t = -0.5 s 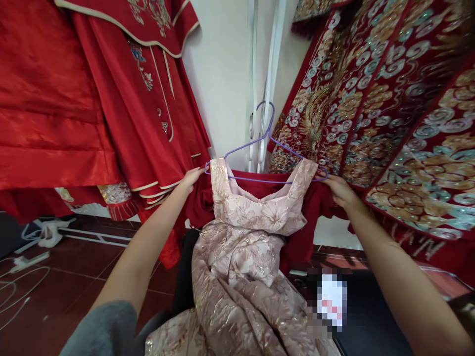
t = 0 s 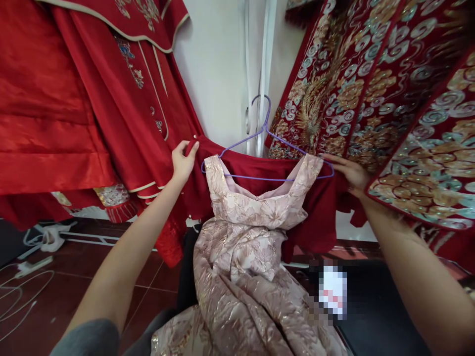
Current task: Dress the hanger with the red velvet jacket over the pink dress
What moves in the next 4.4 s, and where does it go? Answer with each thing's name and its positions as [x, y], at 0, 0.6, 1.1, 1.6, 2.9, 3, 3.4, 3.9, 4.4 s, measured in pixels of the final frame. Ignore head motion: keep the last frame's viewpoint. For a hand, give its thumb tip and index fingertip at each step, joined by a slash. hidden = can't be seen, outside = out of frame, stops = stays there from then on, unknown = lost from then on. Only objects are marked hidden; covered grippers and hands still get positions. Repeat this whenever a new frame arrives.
red velvet jacket: [264, 178] [264, 174] [269, 188] [269, 190] [264, 194] [264, 193] [263, 192] [264, 194] [252, 198]
left hand: [198, 143]/[197, 147] [214, 173]/[208, 172] [256, 180]/[259, 174] [257, 184]/[250, 181] [262, 184]/[259, 184] [262, 184]/[259, 185] [264, 186]/[265, 180] [258, 194]/[267, 195] [237, 204]/[226, 197]
right hand: [328, 167]/[322, 159] [318, 172]/[331, 144] [264, 188]/[268, 171] [264, 185]/[268, 177] [262, 182]/[268, 177] [263, 183]/[268, 175] [262, 190]/[271, 170] [267, 216]/[274, 206] [243, 213]/[240, 202]

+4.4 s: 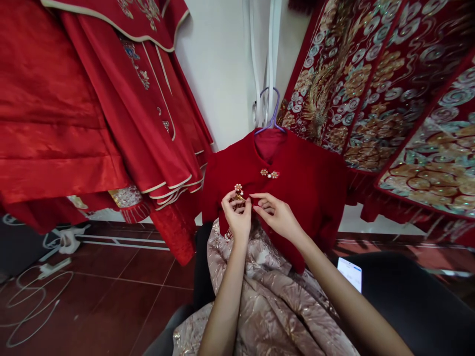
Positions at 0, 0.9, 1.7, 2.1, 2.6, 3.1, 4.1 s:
left hand: [249, 200]/[236, 193] [244, 196]/[240, 191] [246, 196]/[243, 190] [245, 196]/[243, 191] [246, 196]/[246, 192] [240, 202]/[236, 194] [235, 219]/[230, 205]
right hand: [255, 208]/[252, 197] [253, 191]/[252, 188] [248, 190]/[249, 188] [248, 189]/[248, 187] [251, 192]/[248, 189] [257, 198]/[255, 197] [254, 227]/[251, 224]

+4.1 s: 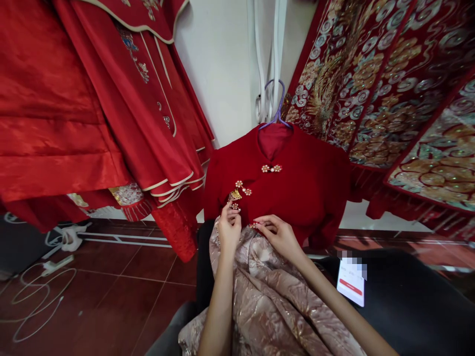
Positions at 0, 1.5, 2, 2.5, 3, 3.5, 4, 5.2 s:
left hand: [237, 216]/[232, 202] [240, 215]/[238, 208] [241, 214]/[241, 209] [237, 216]/[237, 210] [241, 217]/[243, 209] [245, 214]/[244, 213] [247, 212]/[243, 209] [255, 180]/[258, 181]
right hand: [257, 224]/[254, 221] [251, 210]/[250, 209] [247, 210]/[246, 209] [253, 211]/[251, 208] [261, 226]/[255, 215] [263, 224]/[257, 215] [266, 221]/[261, 214] [275, 214]/[270, 209]

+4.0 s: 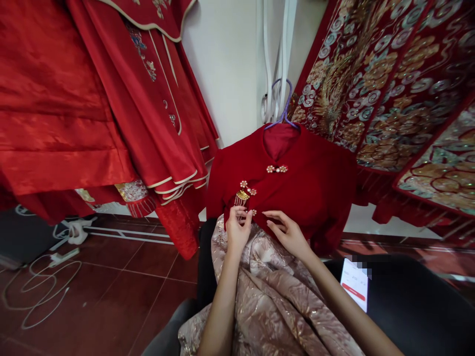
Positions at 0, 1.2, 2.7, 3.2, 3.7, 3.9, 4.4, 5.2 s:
pink brocade dress: [263, 283] [263, 283] [263, 283] [263, 283] [263, 283] [276, 250] [279, 251] [275, 258]
red velvet jacket: [279, 188] [283, 186] [291, 181] [284, 165] [328, 245] [228, 225] stops
left hand: [250, 211]/[246, 209] [258, 180]/[262, 181] [247, 163]/[249, 141] [216, 157]/[217, 158] [226, 213]/[219, 196] [227, 163]/[219, 143] [235, 151]/[235, 152] [233, 178]/[231, 182]
right hand: [268, 222]/[264, 214] [278, 215]/[274, 210] [300, 169]/[322, 136] unknown

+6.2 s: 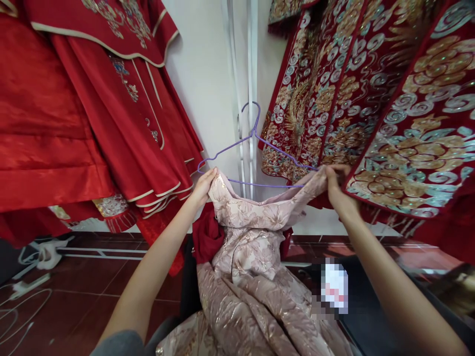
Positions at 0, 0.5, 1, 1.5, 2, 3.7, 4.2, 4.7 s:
pink brocade dress: [252, 261] [247, 257] [247, 256] [249, 255] [247, 255] [242, 281] stops
red velvet jacket: [208, 234] [208, 234] [208, 234] [208, 234] [208, 234] [206, 231] [204, 224] [255, 189]
left hand: [219, 170]/[220, 173] [203, 176]/[205, 179] [195, 176]/[197, 178] [198, 166]/[199, 168] [191, 174]/[191, 177] [211, 214]/[210, 211] [209, 198]/[208, 200] [207, 175]/[205, 181]
right hand: [324, 165]/[322, 167] [294, 155]/[291, 153] stops

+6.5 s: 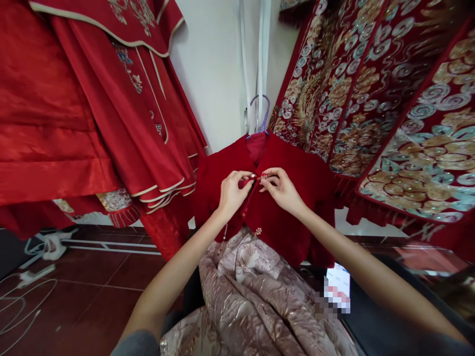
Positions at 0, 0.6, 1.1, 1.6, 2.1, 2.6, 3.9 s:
left hand: [251, 181]/[253, 176] [251, 181]/[253, 177] [255, 182]/[255, 180] [260, 180]/[256, 180] [262, 183]/[263, 180] [251, 184]/[256, 187] [237, 204]/[231, 198]
right hand: [261, 180]/[265, 175] [264, 179]/[262, 176] [264, 178]/[260, 173] [261, 178]/[262, 170] [267, 186]/[274, 167] [273, 211]/[280, 198] [243, 204]/[244, 200]

